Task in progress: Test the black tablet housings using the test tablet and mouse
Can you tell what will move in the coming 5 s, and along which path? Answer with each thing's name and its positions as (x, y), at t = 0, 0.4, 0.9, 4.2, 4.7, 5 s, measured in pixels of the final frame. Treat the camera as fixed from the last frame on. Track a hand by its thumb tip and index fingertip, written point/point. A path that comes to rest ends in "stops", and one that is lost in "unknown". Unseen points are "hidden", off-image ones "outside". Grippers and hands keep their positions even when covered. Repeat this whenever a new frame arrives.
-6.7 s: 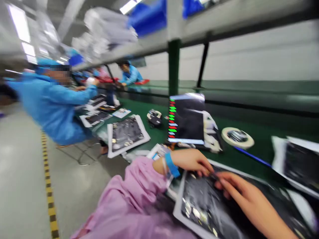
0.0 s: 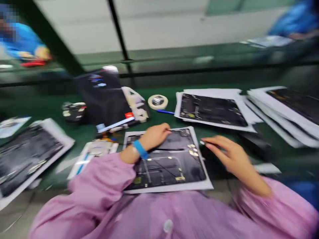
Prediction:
left hand: (171, 133)/(170, 133) (171, 135)/(169, 135) (172, 133)/(172, 134) (179, 152)/(175, 150) (100, 96)/(96, 87) (105, 96)/(98, 83)

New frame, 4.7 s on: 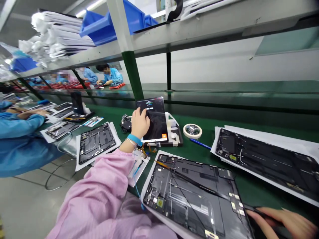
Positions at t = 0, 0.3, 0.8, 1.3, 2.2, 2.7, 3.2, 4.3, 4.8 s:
bundled black test cable: hidden hidden (255, 215) (251, 220) (253, 194) stops
black mouse cable with plug: hidden hidden hidden hidden (246, 218) (253, 211) (260, 212) (246, 214) (240, 209)
left hand: (148, 117)/(147, 110) (150, 117)/(148, 108) (216, 174)/(209, 169) (209, 174)/(201, 175) (205, 164)/(202, 162) (140, 139)/(137, 136) (135, 130)/(138, 123) (206, 171)/(203, 168) (204, 168)/(199, 167)

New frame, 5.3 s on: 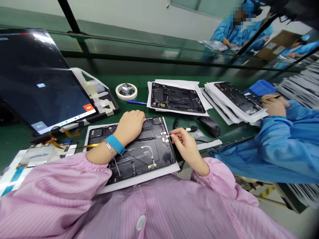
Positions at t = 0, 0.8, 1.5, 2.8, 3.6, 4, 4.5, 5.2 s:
left hand: (144, 119)/(141, 120) (146, 121)/(143, 125) (146, 119)/(144, 123) (147, 118)/(146, 120) (145, 120)/(143, 124) (145, 120)/(143, 124) (146, 121)/(144, 125) (147, 121)/(145, 127)
right hand: (172, 135)/(171, 135) (169, 142)/(167, 133) (198, 128)/(196, 121) (178, 132)/(179, 136) (175, 137)/(176, 136) (168, 138)/(169, 136) (184, 131)/(181, 127) (211, 128)/(217, 119)

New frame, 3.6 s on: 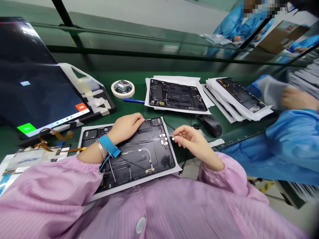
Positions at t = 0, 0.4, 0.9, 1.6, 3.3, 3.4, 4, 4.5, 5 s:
black mouse cable with plug: (172, 137) (169, 136) (173, 139) (172, 139) (172, 139) (172, 139) (171, 137) (185, 140) (177, 139)
right hand: (175, 138)/(176, 136) (168, 139)/(169, 137) (184, 131)/(182, 126) (213, 127)/(219, 118) unknown

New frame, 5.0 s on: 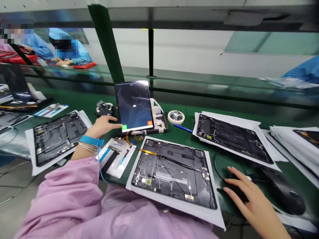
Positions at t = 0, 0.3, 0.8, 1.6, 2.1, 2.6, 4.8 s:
black tablet housing on white sheet: (173, 171) (173, 171) (173, 171) (173, 171) (173, 171) (167, 172) (57, 129)
orange flex ribbon cable: (149, 152) (149, 152) (152, 153) (157, 155) (156, 155) hidden (143, 143)
right hand: (227, 190)/(225, 182) (226, 189)/(224, 180) (225, 187)/(223, 181) (226, 186)/(223, 181) (226, 186)/(223, 180) (209, 175)/(213, 180) (212, 186)/(211, 171)

